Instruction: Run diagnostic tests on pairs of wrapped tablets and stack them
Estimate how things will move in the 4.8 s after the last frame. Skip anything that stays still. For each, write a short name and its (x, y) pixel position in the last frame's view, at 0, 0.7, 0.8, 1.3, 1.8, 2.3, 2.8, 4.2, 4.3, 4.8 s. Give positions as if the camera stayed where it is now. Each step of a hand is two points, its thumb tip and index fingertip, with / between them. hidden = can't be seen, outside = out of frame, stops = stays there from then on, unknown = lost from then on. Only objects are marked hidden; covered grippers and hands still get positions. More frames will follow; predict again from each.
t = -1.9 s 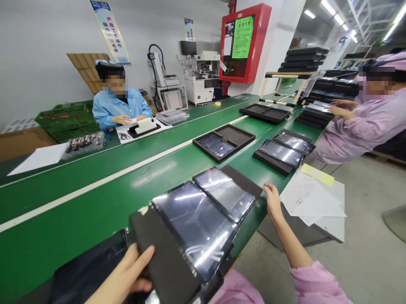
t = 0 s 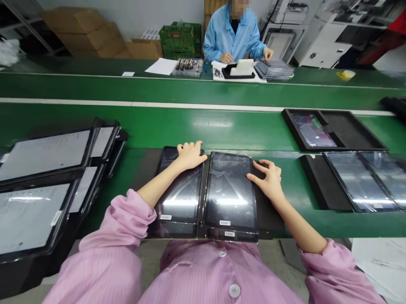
left hand: (206, 154)/(201, 142) (119, 190)/(134, 184) (123, 193)/(131, 186) (142, 189)/(158, 176) (143, 183)/(144, 170) (146, 197)/(147, 170) (150, 200)/(147, 169) (144, 194)/(152, 176) (146, 197)/(155, 182) (156, 184)/(158, 161)
right hand: (246, 170)/(249, 164) (268, 186)/(264, 185) (270, 188)/(266, 187) (256, 183)/(247, 175) (264, 169)/(265, 162) (268, 172)/(273, 161) (216, 227)/(213, 211) (222, 205)/(222, 189) (217, 207)/(219, 191) (251, 175)/(250, 158)

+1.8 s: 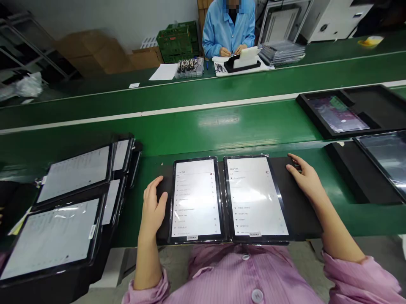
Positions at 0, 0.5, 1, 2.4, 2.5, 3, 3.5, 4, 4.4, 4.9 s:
left hand: (164, 191)/(162, 178) (168, 204)/(165, 178) (172, 206)/(165, 177) (167, 202)/(170, 183) (169, 205)/(175, 188) (176, 191)/(175, 167) (216, 183)/(219, 160) (206, 176)/(214, 165) (200, 157)/(203, 158) (202, 154)/(197, 163)
right hand: (286, 164)/(285, 155) (291, 166)/(294, 154) (243, 230)/(236, 213) (245, 207)/(242, 190) (241, 209)/(240, 192) (274, 173)/(270, 154) (264, 157)/(249, 161) (274, 150)/(254, 160) (268, 149)/(253, 156) (261, 138)/(249, 148)

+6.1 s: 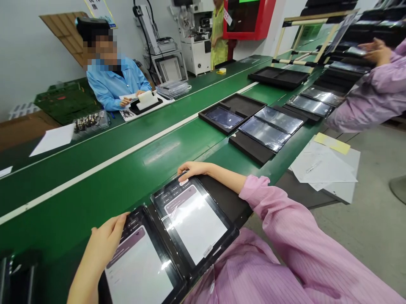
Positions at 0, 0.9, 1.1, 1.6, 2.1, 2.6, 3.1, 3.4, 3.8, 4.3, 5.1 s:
plastic-wrapped tablet: (190, 220) (192, 220) (191, 218) (194, 219) (189, 221) (201, 222) (204, 221) (201, 223) stops
plastic-wrapped tablet: (136, 266) (140, 263) (138, 259) (143, 265) (142, 272) (142, 278) (144, 277) (144, 281) stops
left hand: (121, 213)/(132, 216) (121, 215)/(129, 214) (120, 214)/(132, 213) (162, 206)/(152, 187) unknown
right hand: (178, 185)/(181, 179) (175, 185)/(182, 178) (175, 184)/(182, 177) (161, 165)/(179, 175) (162, 159)/(173, 175) (184, 187)/(182, 174) (199, 194)/(191, 177) (207, 200)/(202, 199) (213, 206)/(208, 209) (210, 192)/(210, 189) (210, 192)/(209, 186)

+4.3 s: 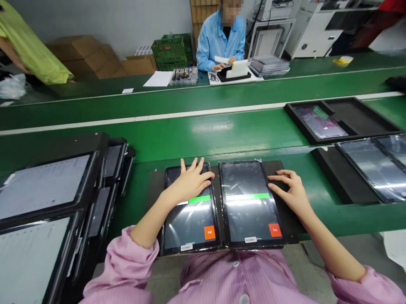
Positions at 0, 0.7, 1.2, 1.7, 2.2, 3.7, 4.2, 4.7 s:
left hand: (210, 180)/(211, 180) (211, 175)/(211, 177) (173, 152)/(182, 163) (170, 176)/(180, 161) (205, 169)/(207, 164) (212, 176)/(219, 176) (206, 176)/(212, 177) (204, 175)/(210, 176)
right hand: (269, 183)/(267, 180) (268, 183)/(266, 177) (256, 199)/(246, 192) (243, 298)/(225, 300) (249, 221)/(239, 212) unknown

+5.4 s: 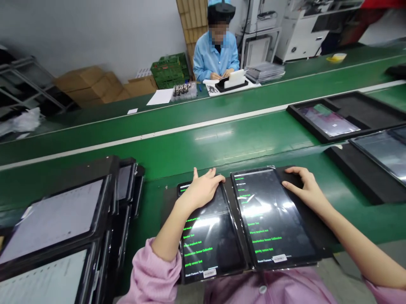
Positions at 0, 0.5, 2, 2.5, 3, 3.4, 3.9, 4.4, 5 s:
black foam tray with two tablets: (240, 222) (240, 222) (297, 176) (319, 172) (386, 174) stops
plastic-wrapped tablet: (271, 216) (271, 216) (331, 169) (364, 163) outside stops
plastic-wrapped tablet: (209, 230) (209, 230) (278, 174) (318, 170) (384, 169) stops
black foam tray with two tablets: hidden hidden (242, 223) (242, 223) (242, 223) (242, 223) (242, 223) (241, 223) (237, 210)
left hand: (217, 182)/(223, 183) (220, 183)/(224, 185) (241, 171)/(237, 165) unknown
right hand: (282, 181)/(284, 175) (282, 181)/(286, 172) (374, 211)/(376, 210) (387, 197)/(354, 193) outside (271, 196)/(274, 179) (278, 196)/(281, 185) (309, 205)/(298, 187) (275, 165)/(270, 156)

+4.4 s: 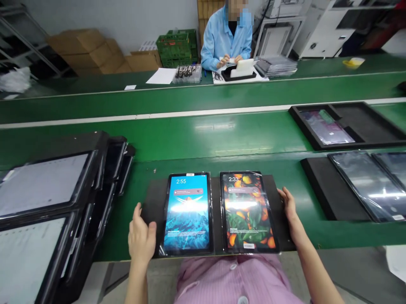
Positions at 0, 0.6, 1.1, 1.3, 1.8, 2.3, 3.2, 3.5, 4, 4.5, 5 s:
black foam tray with two tablets: (218, 214) (218, 201) (213, 191) stops
left hand: (149, 217)/(134, 203) (161, 179)/(158, 165) (161, 153)/(167, 151) (147, 165)/(149, 166) (140, 179)/(131, 177) (166, 187)/(143, 164) (167, 198)/(161, 167) (167, 192)/(159, 167) (168, 191)/(158, 167) (167, 196)/(161, 169) (168, 190)/(164, 169)
right hand: (284, 206)/(280, 189) (263, 165)/(260, 155) (255, 152)/(251, 153) (256, 154)/(254, 162) (230, 194)/(227, 189) (289, 181)/(271, 177) (289, 181)/(268, 181) (287, 180)/(266, 182) (285, 180)/(265, 182) (286, 179)/(267, 181) (258, 198)/(239, 188)

